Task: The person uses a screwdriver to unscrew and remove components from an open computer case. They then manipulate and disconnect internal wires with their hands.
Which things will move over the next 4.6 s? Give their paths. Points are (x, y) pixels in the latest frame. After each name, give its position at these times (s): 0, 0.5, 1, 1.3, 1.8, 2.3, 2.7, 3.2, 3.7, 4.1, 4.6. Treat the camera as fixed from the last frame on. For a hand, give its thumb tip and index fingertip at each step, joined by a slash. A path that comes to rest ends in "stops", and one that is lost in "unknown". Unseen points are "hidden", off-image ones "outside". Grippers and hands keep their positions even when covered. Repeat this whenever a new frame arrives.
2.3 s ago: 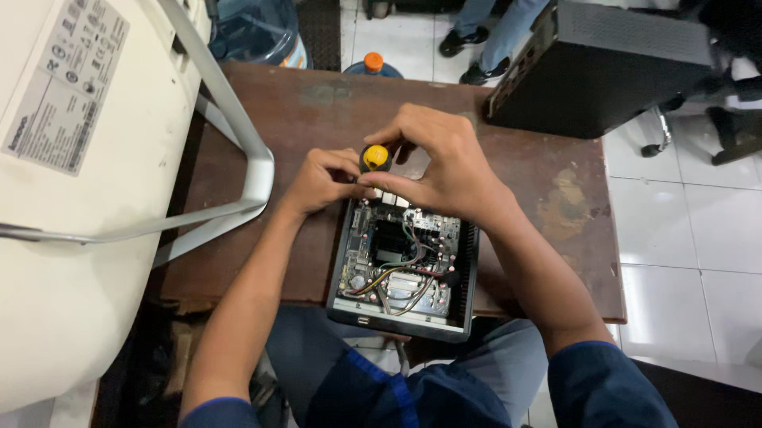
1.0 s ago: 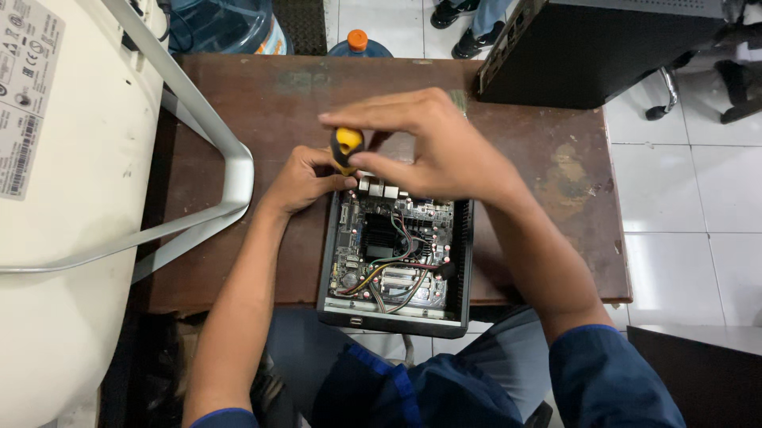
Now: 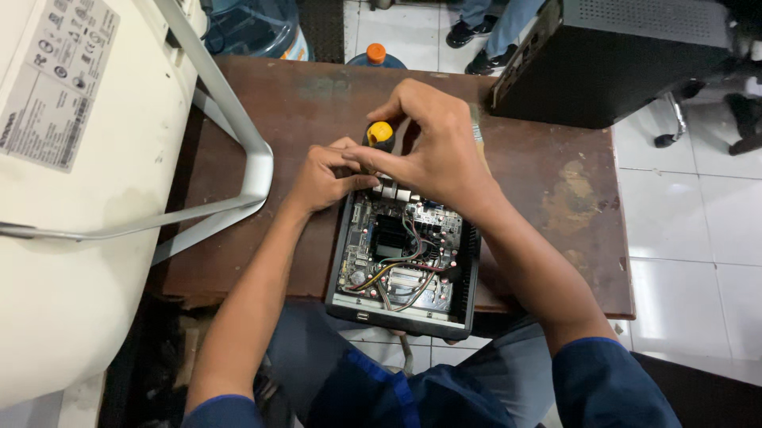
yellow and black screwdriver: (379, 143) (367, 152) (370, 154) (372, 155) (372, 150) (379, 151) (378, 155) (369, 153) (365, 159) (364, 141) (365, 142)
left hand: (376, 181)/(362, 180) (378, 184)/(367, 174) (377, 182)/(364, 179) (375, 183)/(369, 181) (373, 182)/(370, 172) (373, 180)/(370, 171) (375, 179)/(367, 168) (372, 174)/(365, 169) (375, 179)/(364, 173) (373, 163)/(368, 162) (371, 164)/(370, 170)
right hand: (346, 150)/(380, 125) (361, 159)/(360, 124) (377, 147)/(356, 130) (371, 161)/(366, 135) (357, 146)/(369, 118) (359, 147)/(371, 122) (386, 158)/(368, 122) (372, 159)/(353, 129) (363, 171)/(347, 140) (356, 144)/(337, 102) (342, 155)/(337, 111)

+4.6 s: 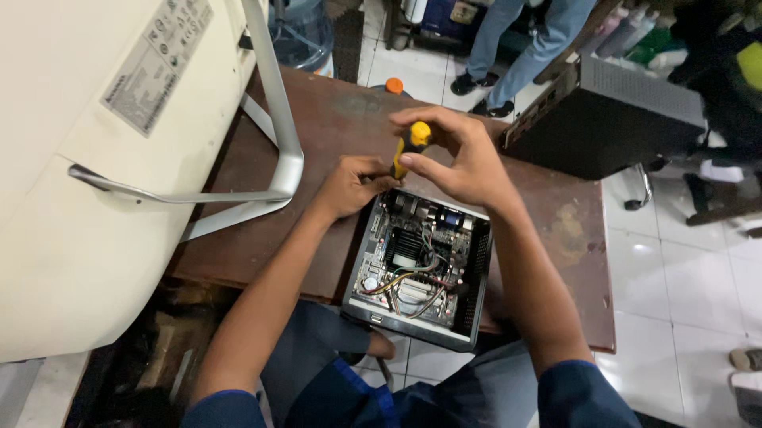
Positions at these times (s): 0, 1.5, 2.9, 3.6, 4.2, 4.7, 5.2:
yellow and black screwdriver: (406, 156) (400, 156) (408, 162) (409, 161) (420, 162) (415, 153) (432, 158)
left hand: (402, 178)/(399, 183) (405, 184)/(398, 183) (401, 190)/(390, 187) (399, 188)/(394, 186) (397, 184)/(404, 157) (424, 131)/(429, 123) (458, 121)/(445, 155)
right hand: (393, 161)/(395, 123) (409, 156)/(417, 127) (412, 163)/(403, 137) (428, 156)/(410, 119) (443, 161)/(419, 135) (418, 159)/(424, 127) (434, 188)/(445, 205)

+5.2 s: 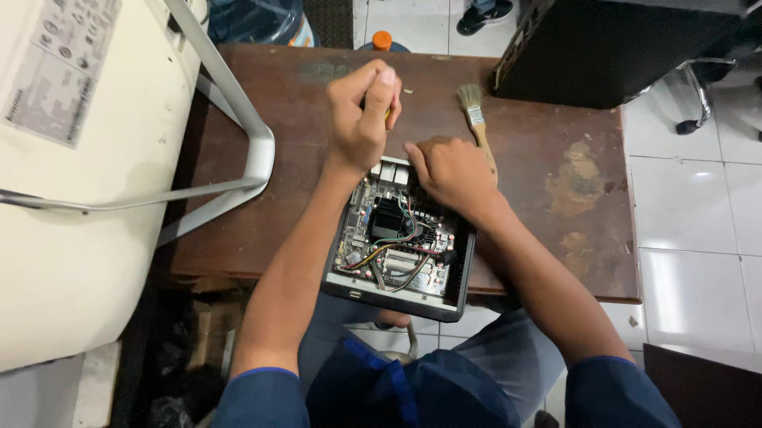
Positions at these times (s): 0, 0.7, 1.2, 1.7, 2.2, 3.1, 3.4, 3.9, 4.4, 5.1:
yellow and black screwdriver: (371, 119) (351, 127) (360, 124) (365, 138) (342, 122) (355, 127) (356, 132) (338, 122) (346, 118) (344, 128)
left hand: (389, 71)/(389, 113) (369, 72)/(346, 76) (408, 77)/(378, 118) (398, 93)/(374, 119) (353, 63)/(365, 109) (390, 81)/(368, 127) (374, 70)/(370, 99) (338, 71)/(360, 111) (375, 59)/(349, 103) (407, 116)/(367, 119)
right hand: (407, 149)/(426, 166) (395, 173)/(415, 168) (394, 175)/(414, 168) (396, 173)/(412, 168) (402, 174)/(406, 167) (402, 175)/(408, 167) (401, 174)/(407, 165) (392, 173)/(411, 169) stops

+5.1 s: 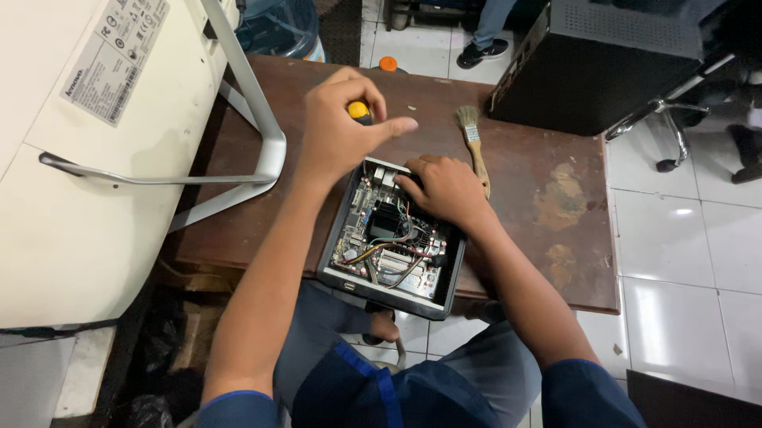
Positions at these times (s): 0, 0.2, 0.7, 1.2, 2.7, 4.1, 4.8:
yellow and black screwdriver: (360, 128) (356, 133) (370, 131) (367, 127) (355, 125) (335, 242) (337, 154)
open mini computer case: (395, 237) (397, 238) (397, 239) (394, 237) (399, 236) (381, 224) (375, 228)
left hand: (416, 122)/(381, 122) (396, 97)/(384, 102) (399, 100)/(371, 123) (401, 102)/(379, 88) (393, 87)/(364, 121) (393, 254)/(369, 214) (383, 164)/(366, 144)
right hand: (396, 179)/(412, 175) (397, 179)/(415, 176) (399, 179)/(416, 176) (398, 179)/(415, 177) (396, 179)/(414, 176) (428, 186)/(433, 182) (426, 216)/(432, 197)

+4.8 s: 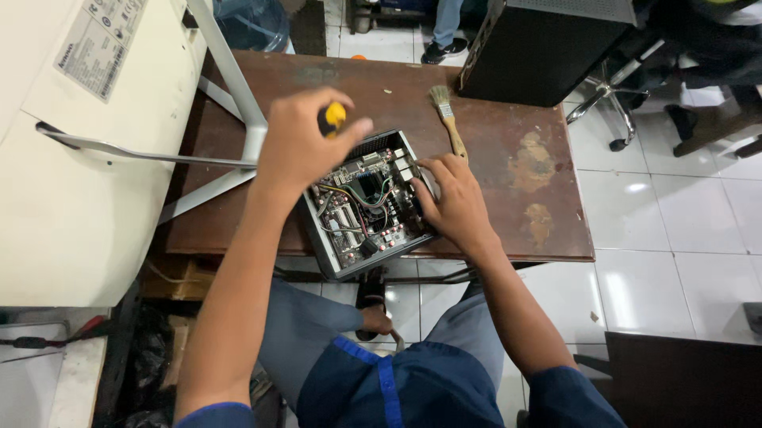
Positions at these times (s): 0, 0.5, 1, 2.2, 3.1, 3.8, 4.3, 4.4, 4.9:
yellow and black screwdriver: (326, 126) (324, 131) (343, 139) stops
bundle of thin wires with connectors: (371, 202) (371, 202) (371, 202) (331, 151) (329, 135) (336, 143) (331, 143) (327, 140) (325, 141)
left hand: (371, 131)/(352, 115) (378, 124)/(364, 113) (365, 148)/(366, 130) (343, 134)/(337, 132) (341, 125)/(334, 130) (343, 122)/(334, 109) (338, 116)/(325, 108) (337, 114)/(322, 107) (341, 110)/(320, 112)
right hand: (413, 184)/(417, 166) (470, 379)/(470, 376) unknown

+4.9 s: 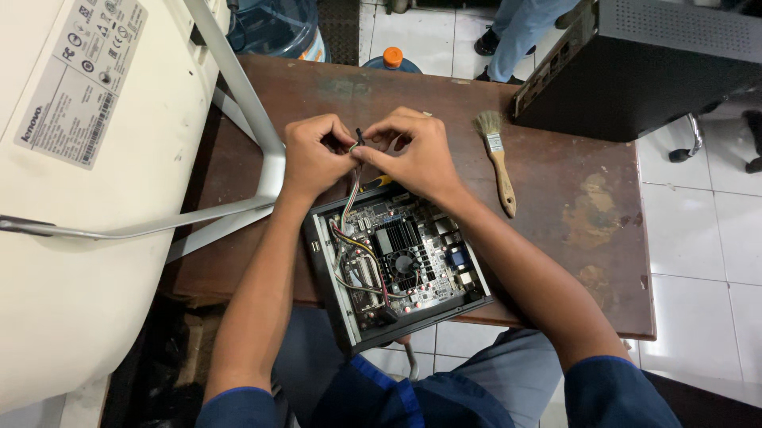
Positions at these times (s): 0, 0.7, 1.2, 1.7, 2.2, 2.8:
left hand: (374, 147)/(350, 147) (368, 146)/(360, 130) (370, 147)/(361, 124) (367, 149)/(360, 128) (366, 145)/(359, 127) (369, 145)/(361, 122)
right hand: (357, 151)/(363, 136) (373, 130)/(367, 122) (371, 145)/(373, 124) (373, 145)/(368, 138) (382, 150)/(371, 141) (369, 140)/(363, 135)

